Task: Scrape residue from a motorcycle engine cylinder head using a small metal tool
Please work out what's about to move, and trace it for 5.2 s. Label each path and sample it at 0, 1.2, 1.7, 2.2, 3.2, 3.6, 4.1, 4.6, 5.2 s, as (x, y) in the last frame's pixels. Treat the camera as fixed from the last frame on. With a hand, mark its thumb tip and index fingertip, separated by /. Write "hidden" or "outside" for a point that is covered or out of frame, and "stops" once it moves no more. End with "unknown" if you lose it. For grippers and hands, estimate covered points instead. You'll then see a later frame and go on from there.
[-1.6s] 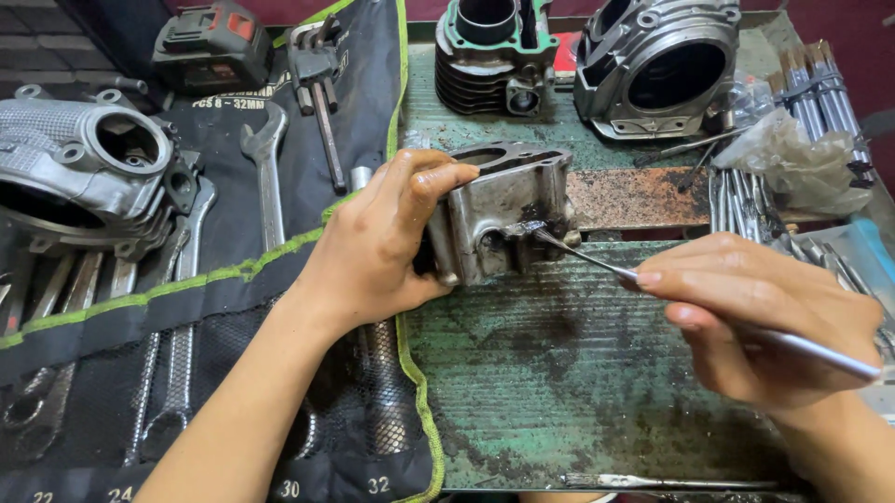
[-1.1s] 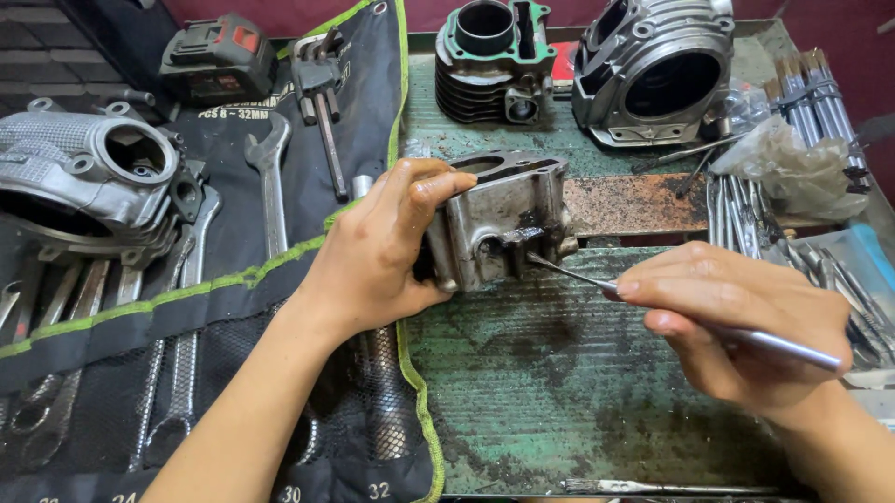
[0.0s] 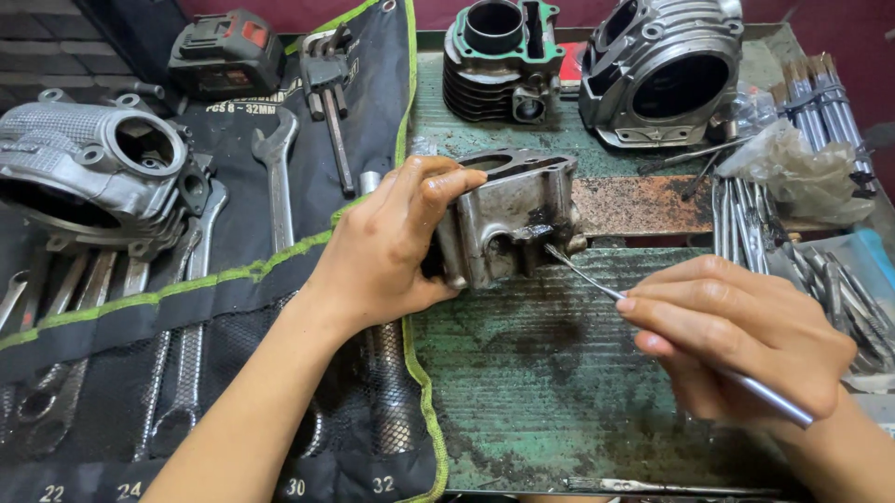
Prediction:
grimy silver engine cylinder block: (501, 218) (500, 218) (503, 218) (502, 217) (501, 218) (502, 219) (502, 219) (516, 214) (522, 194)
thin silver-handled brush tool: (678, 333) (686, 342) (681, 332) (683, 349) (678, 354) (678, 337) (680, 357) (756, 280) (745, 228)
left hand: (453, 265)/(475, 174) (449, 266)/(472, 175) (452, 267)/(473, 177) (453, 272)/(470, 176) (448, 270)/(470, 176) (451, 269)/(472, 177) (451, 271)/(472, 175) (491, 268)/(488, 166) (519, 251)/(483, 146)
right hand: (642, 326)/(629, 307) (656, 337)/(634, 316) (644, 322)/(632, 306) (645, 338)/(631, 320) (644, 347)/(625, 324) (646, 331)/(629, 311) (644, 347)/(624, 325) (777, 285)/(726, 272) (781, 226)/(745, 224)

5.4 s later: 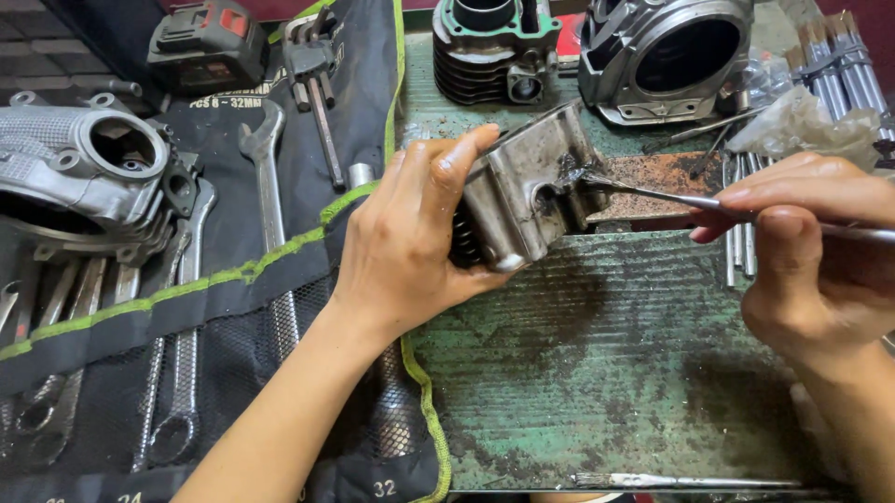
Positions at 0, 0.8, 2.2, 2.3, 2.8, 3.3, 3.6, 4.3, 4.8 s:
thin silver-handled brush tool: (748, 211) (753, 227) (760, 232) (758, 226) (763, 245) (771, 201) (768, 203) (772, 203) (771, 195)
right hand: (781, 210)/(739, 209) (767, 224)/(726, 228) (798, 226)/(746, 231) (779, 223)/(738, 221) (779, 230)/(733, 240) (836, 188)/(779, 181) (825, 168)/(789, 183) (812, 167)/(786, 184) (824, 172)/(778, 182)

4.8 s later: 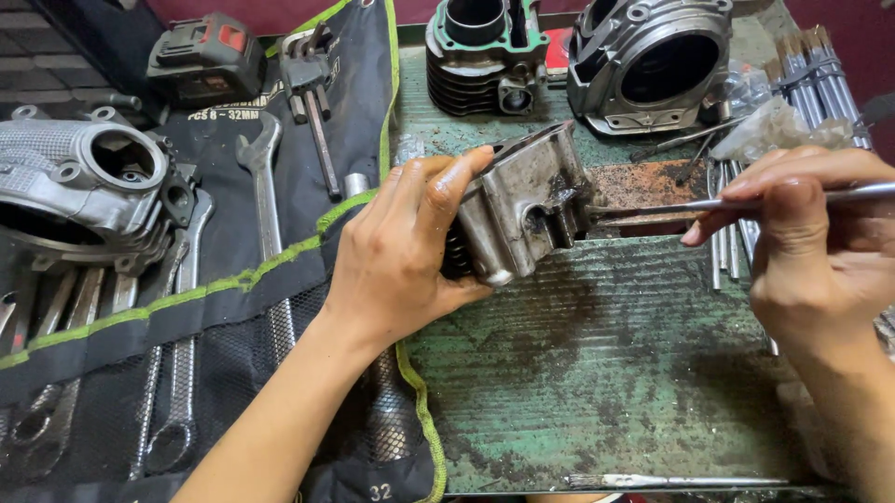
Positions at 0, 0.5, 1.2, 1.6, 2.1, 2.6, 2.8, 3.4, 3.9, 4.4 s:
thin silver-handled brush tool: (748, 203) (749, 204) (761, 185) (746, 208) (734, 218) (736, 242) (737, 240) (738, 232) (734, 234) (752, 235)
left hand: (502, 263)/(478, 155) (501, 264)/(478, 155) (495, 264)/(476, 154) (499, 266)/(478, 155) (520, 264)/(490, 162) (531, 282)/(504, 173) stops
right hand: (795, 180)/(755, 190) (790, 186)/(755, 191) (805, 171)/(763, 176) (808, 208)/(762, 199) (764, 226)/(717, 215) (747, 237)/(708, 236) (745, 237)/(707, 235) (771, 231)/(736, 230) (741, 223)/(711, 226) (772, 233)/(737, 229)

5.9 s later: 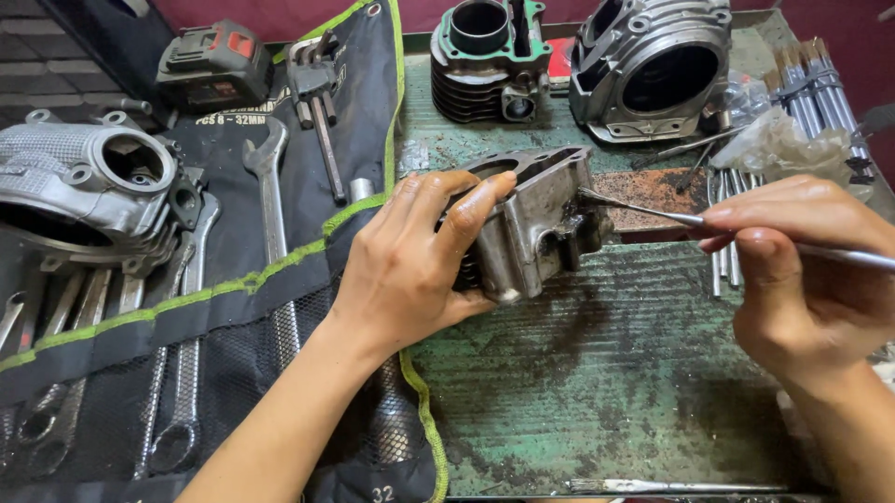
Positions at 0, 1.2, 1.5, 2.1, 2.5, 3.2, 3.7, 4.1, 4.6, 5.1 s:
grimy silver engine cylinder block: (524, 221) (521, 219) (521, 217) (520, 214) (503, 214) (496, 221) stops
thin silver-handled brush tool: (744, 231) (725, 277) (717, 305) (722, 284) (722, 232) (688, 216) (695, 213) (692, 229) (698, 227) (709, 224)
left hand: (529, 284)/(504, 178) (524, 279)/(495, 172) (524, 275)/(495, 168) (515, 274)/(491, 168) (471, 268)/(466, 166) (461, 268)/(458, 180) stops
right hand: (759, 223)/(727, 225) (754, 275)/(707, 271) (707, 311)/(677, 287) (724, 282)/(698, 272) (758, 219)/(717, 225) (714, 203)/(673, 211) (707, 199)/(672, 210) (710, 219)/(673, 228) (717, 223)/(678, 224) (737, 215)/(696, 219)

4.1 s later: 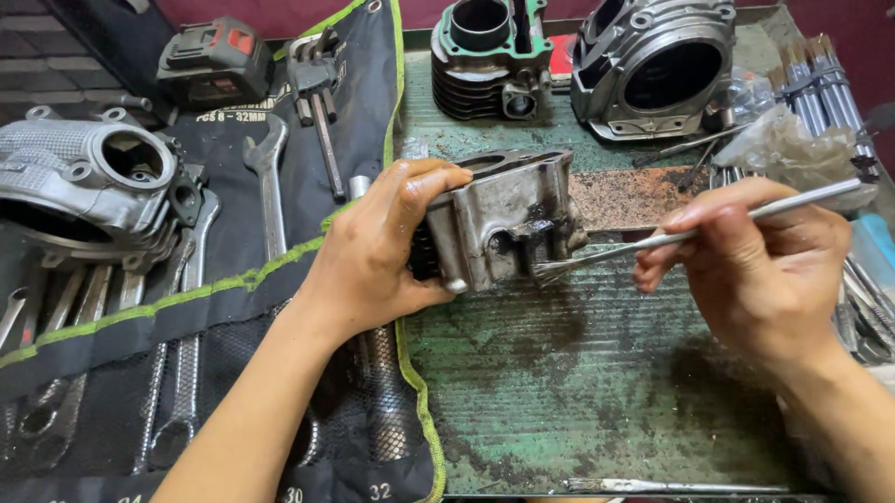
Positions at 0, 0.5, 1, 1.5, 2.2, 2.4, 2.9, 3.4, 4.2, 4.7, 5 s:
thin silver-handled brush tool: (696, 229) (702, 227) (714, 224) (707, 215) (694, 226) (701, 226) (709, 228) (701, 233) (686, 233) (690, 230) (682, 236)
right hand: (714, 219)/(677, 227) (722, 223)/(683, 224) (742, 215)/(700, 218) (724, 212)/(688, 207) (705, 218)/(671, 222) (724, 221)/(683, 224) (733, 224)/(692, 225) (713, 218)/(681, 230) (699, 219)/(663, 226) (707, 219)/(670, 226) (691, 221)/(659, 226)

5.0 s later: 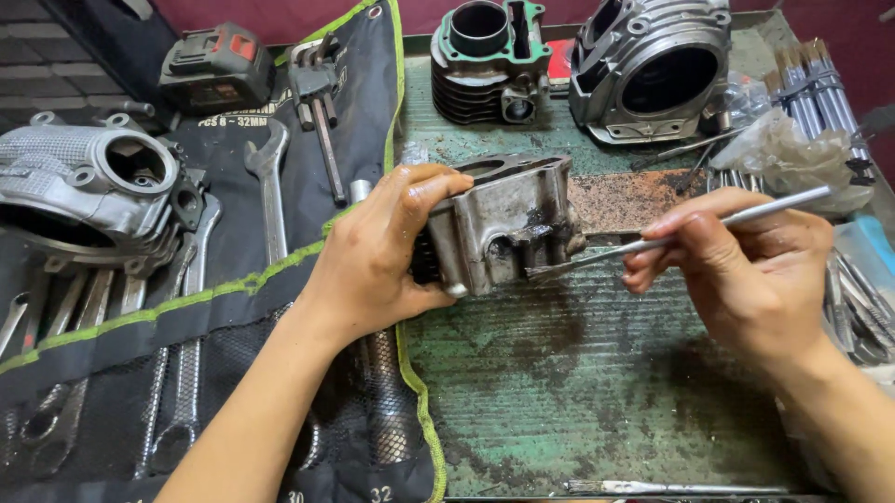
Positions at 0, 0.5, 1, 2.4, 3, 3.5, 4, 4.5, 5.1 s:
thin silver-handled brush tool: (678, 238) (691, 226) (673, 242) (688, 240) (677, 248) (677, 253) (689, 246) (701, 244) (699, 244)
right hand: (687, 223)/(656, 228) (713, 219)/(670, 220) (683, 227)/(656, 238) (687, 242)/(674, 238) (671, 244)/(658, 246) (673, 250)/(658, 250) (683, 244)/(670, 242) (701, 241)/(682, 238) (690, 241)/(674, 240)

